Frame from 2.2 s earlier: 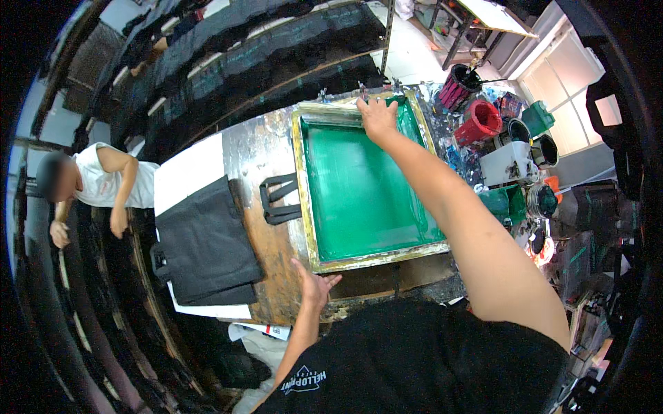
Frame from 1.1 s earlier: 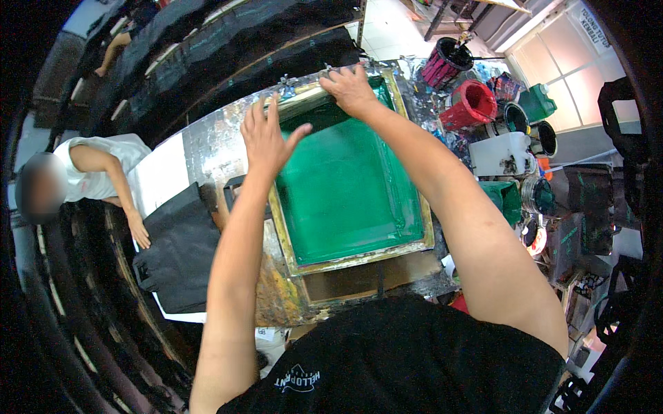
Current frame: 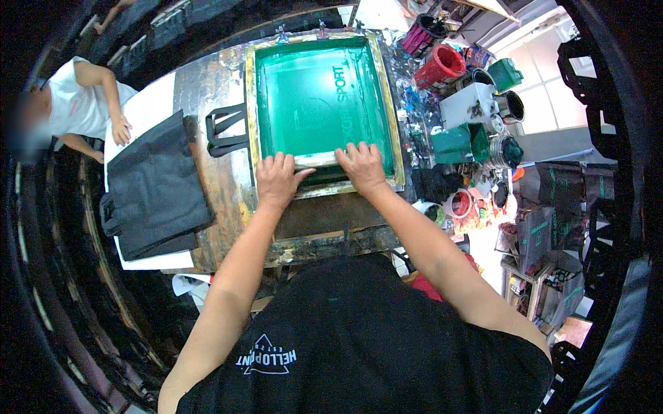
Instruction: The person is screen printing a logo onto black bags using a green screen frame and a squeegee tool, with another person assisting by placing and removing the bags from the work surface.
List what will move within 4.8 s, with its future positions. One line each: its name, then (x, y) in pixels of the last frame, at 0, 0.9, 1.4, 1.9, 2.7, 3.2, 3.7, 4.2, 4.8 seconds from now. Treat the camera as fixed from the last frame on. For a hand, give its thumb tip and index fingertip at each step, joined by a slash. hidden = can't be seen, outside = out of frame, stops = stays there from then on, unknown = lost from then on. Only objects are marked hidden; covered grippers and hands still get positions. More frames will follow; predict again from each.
green screen printing frame: (321, 110) (321, 110) (320, 111) (325, 73) (317, 34) (320, 36) (320, 38) (330, 31) (328, 33)
squeegee: (316, 160) (320, 182) (319, 172) (298, 33) outside outside outside outside outside
black tote bag: (225, 130) (225, 130) (225, 130) (225, 130) (317, 111) (208, 132) hidden hidden hidden
black tote bag: (155, 186) (155, 186) (155, 186) (155, 186) (155, 186) (155, 186) (155, 186) (155, 186) (170, 170)
left hand: (310, 170)/(288, 166) (277, 208)/(253, 186) (275, 202)/(248, 177) (256, 121)/(203, 101) (250, 138)/(235, 121) (126, 180)/(112, 180) (193, 220)/(172, 219) (203, 207)/(184, 201) (228, 166)/(226, 164)
right hand: (346, 161)/(340, 152) (347, 191)/(335, 177) (353, 179)/(341, 162) (323, 36)/(352, 12) outside outside outside stops

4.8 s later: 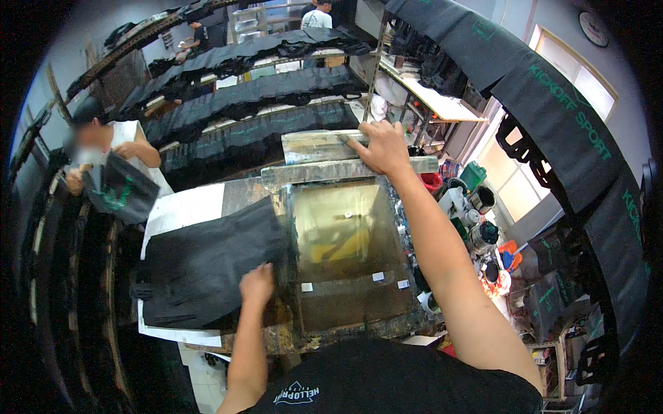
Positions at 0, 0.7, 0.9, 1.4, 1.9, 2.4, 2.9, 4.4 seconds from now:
green screen printing frame: (347, 171) (341, 165) (344, 164) (345, 167) (343, 184) (340, 226) stops
squeegee: (334, 146) (331, 138) (333, 140) (331, 142) (332, 159) (339, 246) (343, 266) (331, 180)
black tote bag: (215, 261) (317, 231) (331, 231) (342, 238) (267, 236) stops
left hand: (270, 266)/(266, 266) (357, 293)/(344, 263) (372, 293)/(359, 262) (384, 304)/(370, 273) (336, 259)/(330, 243) (274, 280)/(302, 278) (279, 284)/(302, 286) (313, 207)/(305, 212)
right hand: (349, 141)/(363, 133) (342, 128)/(362, 124) (340, 126)/(362, 127) (340, 129)/(364, 129) (348, 159)/(363, 144) (367, 250)/(360, 231) (368, 264)/(361, 253) (345, 181)/(338, 173)

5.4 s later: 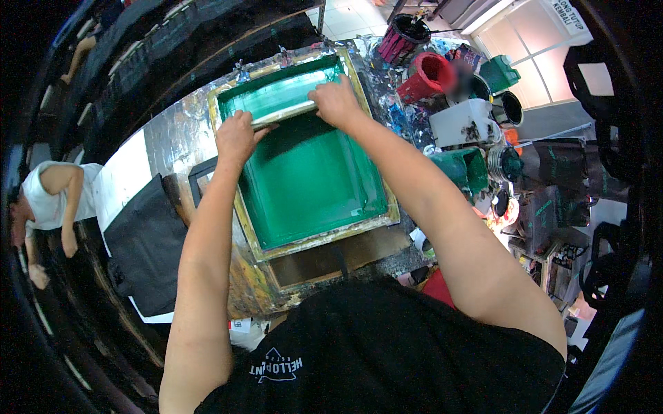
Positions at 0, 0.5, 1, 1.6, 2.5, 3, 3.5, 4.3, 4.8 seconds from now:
green screen printing frame: (306, 160) (306, 160) (306, 160) (306, 160) (299, 153) (287, 122) (271, 106) (270, 98) (272, 87)
squeegee: (284, 114) (312, 187) (321, 213) (306, 221) (312, 214) (234, 117) (208, 86) (216, 87) (219, 71)
black tote bag: (200, 181) (200, 181) (200, 181) (200, 181) (200, 181) (200, 181) (304, 154) (178, 220) hidden
left hand: (268, 129)/(247, 125) (297, 204)/(275, 196) (300, 231)/(283, 221) (305, 239)/(283, 220) (273, 247)/(241, 225) (212, 196)/(169, 189) (259, 212)/(232, 199) (136, 282)/(128, 298) (260, 259)/(253, 253)
right hand: (320, 109)/(316, 102) (350, 184)/(345, 174) (356, 209)/(350, 199) (328, 225)/(318, 214) (329, 218)/(317, 203) (240, 123)/(270, 78) (209, 81)/(255, 38) (228, 88)/(269, 43) (236, 71)/(273, 29)

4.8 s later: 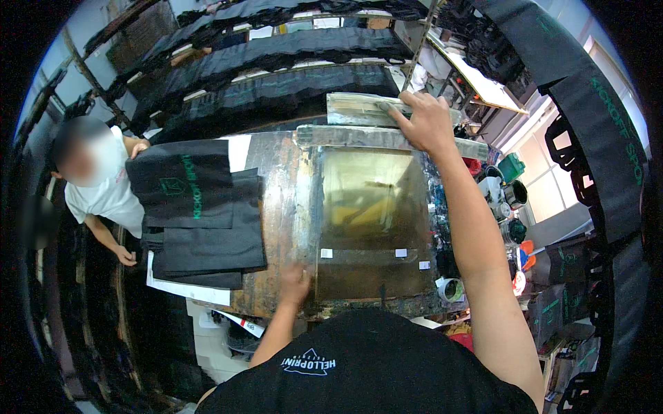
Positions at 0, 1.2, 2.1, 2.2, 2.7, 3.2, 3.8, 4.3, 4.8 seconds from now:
green screen printing frame: (383, 139) (388, 133) (386, 129) (388, 128) (388, 130) (377, 190) (374, 196) (373, 191) (371, 204)
squeegee: (381, 110) (384, 108) (378, 100) (379, 101) (383, 106) (374, 220) (376, 233) (370, 200) (360, 151)
black tote bag: (212, 246) (237, 214) (370, 203) (371, 206) (293, 193) stops
left hand: (310, 269)/(305, 263) (295, 224)/(289, 222) (378, 273)/(376, 236) (380, 274)/(377, 237) (385, 256)/(372, 230) (291, 239)/(315, 236) (296, 245)/(314, 248) (297, 247)/(315, 252) (296, 252)/(311, 265)
right hand: (392, 112)/(407, 104) (390, 105)/(403, 93) (385, 88)/(407, 97) (384, 88)/(408, 95) (385, 97)/(409, 100) (390, 228)/(386, 205) (393, 239)/(390, 219) (388, 203)/(380, 190) (374, 151)/(366, 141)

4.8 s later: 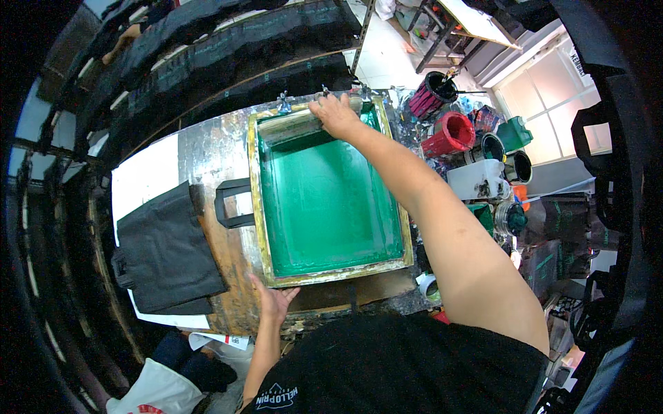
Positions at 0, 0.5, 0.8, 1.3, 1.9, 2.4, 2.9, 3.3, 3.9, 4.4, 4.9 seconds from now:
green screen printing frame: (327, 195) (329, 193) (329, 193) (329, 193) (329, 193) (329, 193) (329, 193) (329, 195) (329, 158) (320, 113) (319, 111)
squeegee: (306, 122) (307, 111) (304, 114) (315, 127) (327, 201) (334, 249) (333, 258) (329, 260) (312, 155) (277, 113) (290, 101)
black tote bag: (233, 203) (233, 203) (233, 203) (233, 203) (233, 203) (233, 203) (233, 203) (233, 203) (233, 203) (329, 183) (285, 209)
left hand: (249, 273)/(274, 270) (281, 252)/(278, 262) (300, 136)/(282, 111) (293, 139)/(283, 129) (304, 216)/(293, 202) (312, 263)/(301, 249) (289, 274)/(263, 251) (288, 275)/(266, 256) (239, 219)/(200, 191) (284, 244)/(254, 222) (210, 252)/(201, 233)
right hand: (324, 118)/(313, 107) (327, 108)/(316, 97) (334, 116)/(327, 106) (345, 131)/(343, 119) (360, 205)/(356, 193) (367, 251)/(364, 238) (360, 263)/(352, 251) (360, 267)/(352, 255) (342, 165)/(372, 129) (312, 91)/(377, 82) (340, 95)/(375, 60)

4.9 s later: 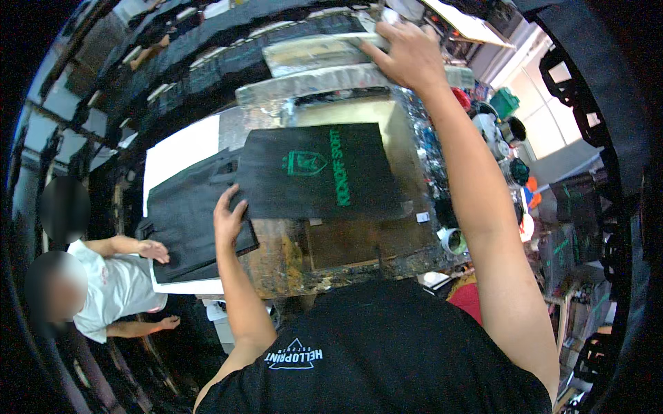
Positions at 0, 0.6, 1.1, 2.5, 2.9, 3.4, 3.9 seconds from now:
green screen printing frame: (347, 80) (357, 84) (356, 76) (349, 78) (350, 80) (358, 112) (353, 149)
squeegee: (334, 53) (342, 54) (341, 51) (331, 47) (331, 52) (342, 84) (356, 178)
black tote bag: (316, 172) (194, 240) hidden hidden hidden hidden hidden
black tote bag: (190, 215) (190, 215) (190, 215) hidden (353, 160) (269, 167) (269, 167)
left hand: (246, 202)/(239, 187) (191, 249)/(186, 248) (250, 233)/(231, 223) unknown
right hand: (365, 46)/(383, 30) (372, 53)/(388, 36) (375, 46)/(390, 31) (353, 36)/(391, 42) (355, 39)/(389, 43) (373, 89)/(388, 67) (386, 183)/(378, 162)

